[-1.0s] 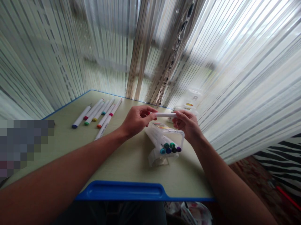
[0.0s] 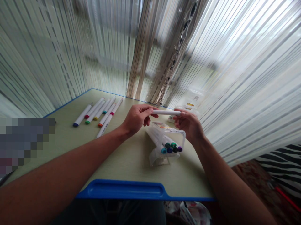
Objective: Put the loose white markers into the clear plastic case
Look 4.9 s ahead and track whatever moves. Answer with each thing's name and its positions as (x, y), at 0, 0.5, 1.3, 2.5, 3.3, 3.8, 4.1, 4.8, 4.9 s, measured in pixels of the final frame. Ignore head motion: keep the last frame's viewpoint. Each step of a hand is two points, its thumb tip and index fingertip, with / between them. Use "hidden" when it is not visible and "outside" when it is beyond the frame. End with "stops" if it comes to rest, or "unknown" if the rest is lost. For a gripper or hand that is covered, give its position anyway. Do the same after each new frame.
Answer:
left hand: (155, 110)/(159, 111) (154, 109)/(157, 110) (162, 116)/(159, 114) (161, 116)/(158, 115) (154, 110)/(159, 111) (161, 116)/(158, 115) stops
right hand: (180, 113)/(176, 110) (175, 117)/(174, 112) (175, 116)/(174, 114) (174, 117)/(173, 115) (177, 113)/(174, 112) (175, 116)/(173, 115) (176, 114)/(174, 114) stops

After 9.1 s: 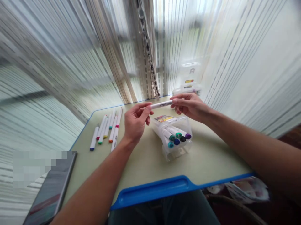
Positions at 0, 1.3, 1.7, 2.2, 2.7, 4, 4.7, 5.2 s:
left hand: (154, 107)/(153, 105) (146, 116)/(154, 102) (142, 119)/(157, 106) (143, 116)/(156, 103) (150, 109)/(155, 101) (154, 109)/(154, 102) (151, 107)/(150, 105) (152, 108)/(150, 107)
right hand: (172, 101)/(171, 100) (174, 108)/(172, 105) (175, 109)/(173, 105) (174, 108)/(175, 104) (176, 99)/(176, 100) (177, 100)/(176, 99) (173, 104)/(172, 99) (174, 108)/(171, 99)

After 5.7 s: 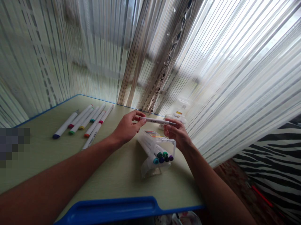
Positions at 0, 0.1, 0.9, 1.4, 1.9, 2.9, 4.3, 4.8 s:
left hand: (147, 120)/(145, 118) (148, 121)/(146, 119) (153, 123)/(151, 123) (154, 122)/(152, 121) (153, 123)/(152, 122) (151, 122)/(151, 125) (150, 125)/(151, 127) (151, 125)/(151, 127)

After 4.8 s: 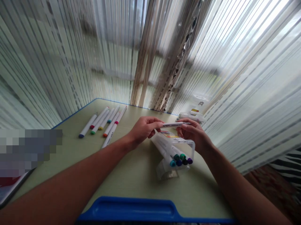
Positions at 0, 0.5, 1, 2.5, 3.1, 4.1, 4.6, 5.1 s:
left hand: (165, 124)/(165, 126) (165, 125)/(165, 126) (165, 126)/(165, 127) (165, 125)/(165, 127) (164, 125)/(164, 127) (165, 124)/(164, 128) (164, 119)/(163, 122) (160, 117)/(160, 119)

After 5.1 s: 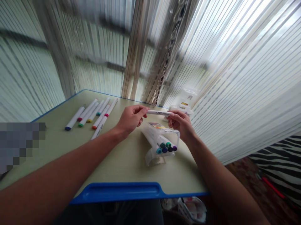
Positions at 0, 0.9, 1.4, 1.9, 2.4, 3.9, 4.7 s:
white marker with red end and gray cap: (159, 112) (164, 110) (175, 125) (188, 141) (205, 160) (163, 143) (159, 141)
left hand: (150, 109)/(150, 112) (154, 109)/(154, 110) (162, 110)/(160, 119) (150, 112)/(153, 119) (151, 118)/(151, 122) stops
right hand: (170, 115)/(169, 113) (179, 110)/(177, 106) (191, 140)/(192, 132) unknown

